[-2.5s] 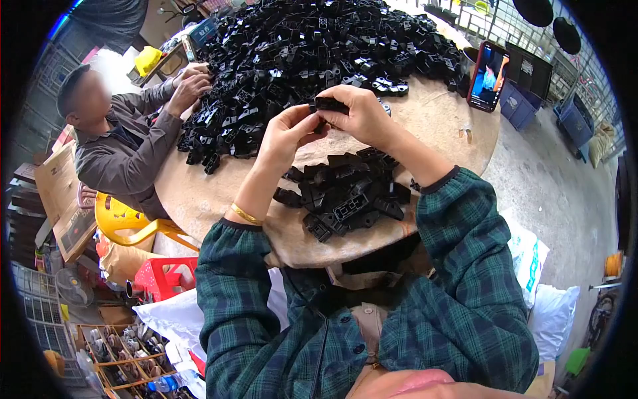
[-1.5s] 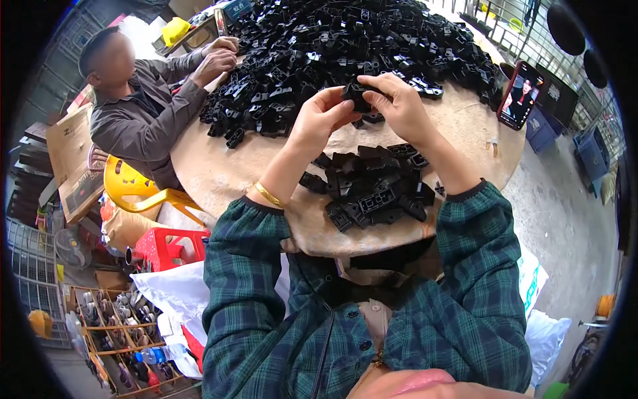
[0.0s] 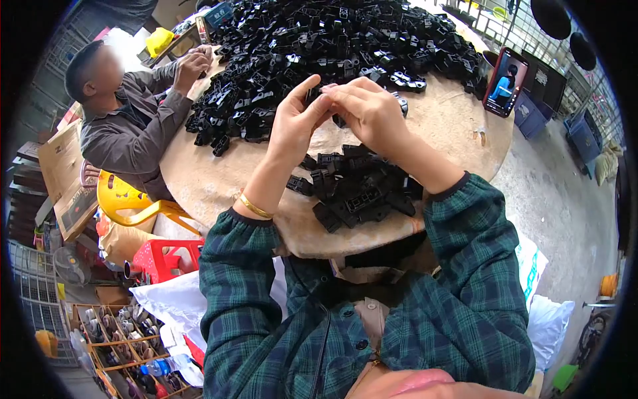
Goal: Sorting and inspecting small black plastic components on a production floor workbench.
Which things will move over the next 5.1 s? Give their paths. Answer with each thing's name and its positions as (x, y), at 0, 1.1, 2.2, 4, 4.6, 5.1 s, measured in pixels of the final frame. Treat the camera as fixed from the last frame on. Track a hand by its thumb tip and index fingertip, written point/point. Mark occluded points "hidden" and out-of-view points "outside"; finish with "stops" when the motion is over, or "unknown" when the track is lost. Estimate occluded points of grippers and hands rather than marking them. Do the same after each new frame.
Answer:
black plastic clip body: hidden (326, 109) (324, 89) (329, 93) hidden hidden
black plastic cap: hidden (351, 106) (347, 71) (316, 87) hidden hidden
black plastic clip body: hidden hidden hidden hidden (292, 116) (307, 112)
small black plastic insert: hidden hidden hidden hidden (380, 91) (368, 71)
left hand: (324, 96)/(324, 79) (333, 118)/(325, 96) (305, 85)/(310, 84) (323, 89)/(320, 71) (289, 104)/(289, 92) (301, 118)/(300, 108)
right hand: (338, 105)/(329, 89) (355, 111)/(356, 97) (347, 85)/(352, 73) (342, 94)/(339, 67) (385, 86)/(394, 78) (367, 71)/(370, 79)

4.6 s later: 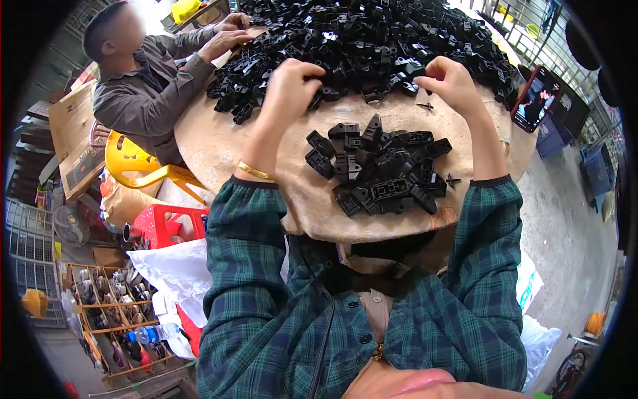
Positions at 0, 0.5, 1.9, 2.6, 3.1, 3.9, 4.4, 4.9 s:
black plastic clip body: (319, 95) (334, 93) (365, 91) (374, 140) hidden hidden hidden hidden
small black plastic insert: (411, 84) (405, 61) (372, 83) hidden hidden hidden hidden hidden
black plastic clip: hidden hidden hidden hidden (346, 89) (371, 89) (367, 89) (371, 86)
left hand: (317, 82)/(319, 70) (327, 98)/(327, 88) (363, 86)/(367, 83) (380, 152)/(391, 130) (346, 92)/(347, 81) (374, 104)/(363, 89) (374, 106)/(360, 87) (384, 104)/(371, 72)
right hand: (417, 79)/(426, 73) (404, 61)/(405, 70) (373, 92)/(367, 71) (380, 89)/(374, 78) (388, 89)/(388, 79) (377, 100)/(372, 76) (376, 97)/(371, 80) (379, 86)/(378, 67)

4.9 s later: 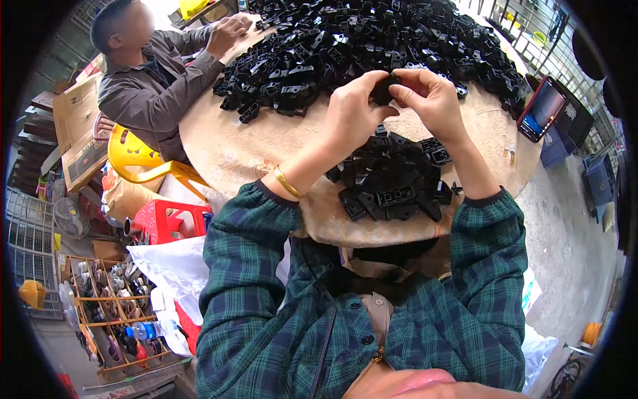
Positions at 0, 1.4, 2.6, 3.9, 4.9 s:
black plastic clip: hidden (367, 95) (383, 83) (382, 82) hidden
left hand: (395, 108)/(384, 76) (356, 99)/(367, 81) (369, 86)/(381, 78) (372, 82)/(374, 68) (364, 105)/(376, 94)
right hand: (392, 90)/(392, 72) (414, 85)/(418, 73) (387, 92)/(382, 73) (389, 94)/(387, 70) (419, 93)/(428, 92)

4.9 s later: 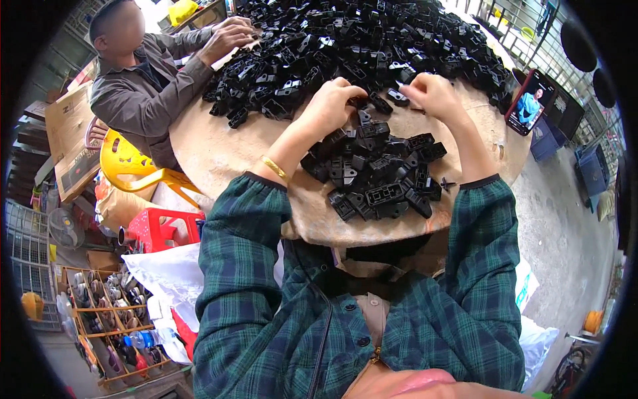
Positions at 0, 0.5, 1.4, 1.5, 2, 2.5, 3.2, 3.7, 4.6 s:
black plastic clip body: (359, 102) (356, 79) (361, 80) (362, 78) (361, 80) (339, 93) hidden hidden hidden
black plastic clip body: hidden hidden hidden hidden hidden (383, 103) (379, 105) (367, 77) (365, 67)
black plastic cap: hidden hidden hidden hidden hidden hidden hidden (403, 87) (399, 70)
left hand: (350, 106)/(362, 94) (356, 89)/(357, 80) (359, 84)/(363, 83) (359, 84)/(362, 82) (361, 84)/(365, 79) (348, 96)/(341, 80) (372, 111)/(382, 99) (367, 82)/(367, 79) (368, 77)/(365, 65)
right hand: (405, 91)/(414, 90) (396, 84)/(400, 69) (376, 88)/(369, 74) (375, 83)/(369, 68) (371, 92)/(367, 65) (421, 58)/(424, 48) (412, 84)/(418, 77) (409, 88)/(403, 76) (403, 71)/(394, 61)

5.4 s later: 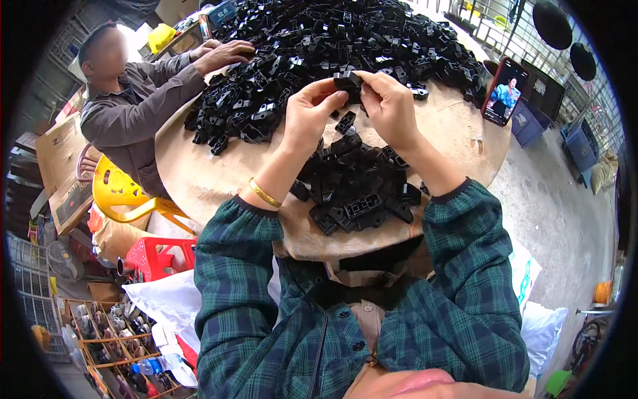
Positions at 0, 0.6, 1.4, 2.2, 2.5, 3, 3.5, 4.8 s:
black plastic clip body: (346, 86) (333, 92) hidden hidden hidden hidden hidden hidden
left hand: (344, 95)/(342, 81) (335, 86)/(343, 84) (329, 100)/(333, 86) (402, 95)/(417, 87) (388, 88)/(393, 85) (341, 71)/(342, 45) (233, 104)/(230, 99) (322, 97)/(323, 87)
right hand: (366, 85)/(358, 72) (351, 93)/(338, 73) (378, 91)/(376, 80) (441, 49)/(438, 42) (438, 50)/(437, 43) (401, 62)/(401, 55) (360, 108)/(351, 97) (337, 111)/(326, 81)

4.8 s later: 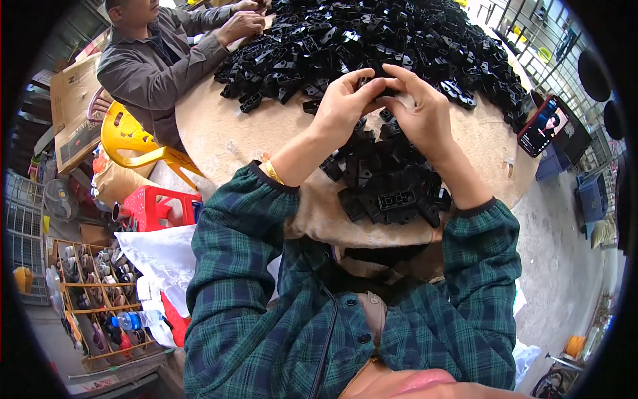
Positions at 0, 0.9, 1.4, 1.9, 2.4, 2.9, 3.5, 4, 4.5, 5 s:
black plastic clip body: hidden (331, 97) (369, 73) (369, 105) (364, 106) (368, 108) (368, 92) hidden hidden hidden
left hand: (379, 80)/(379, 70) (328, 110)/(320, 93) (365, 74)/(374, 70) (363, 86)/(375, 99) (363, 87)/(372, 104) (365, 89)/(374, 107) (376, 106)/(382, 94) (388, 124)/(389, 108) (364, 101)/(362, 95) (295, 79)/(302, 70)
right hand: (390, 98)/(388, 65) (399, 105)/(392, 86) (395, 98)/(390, 76) (391, 108)/(378, 91) (391, 109)/(377, 95) (392, 109)/(380, 96) (397, 97)/(389, 74) (376, 113)/(367, 98) (380, 114)/(373, 99) (413, 111)/(411, 98)

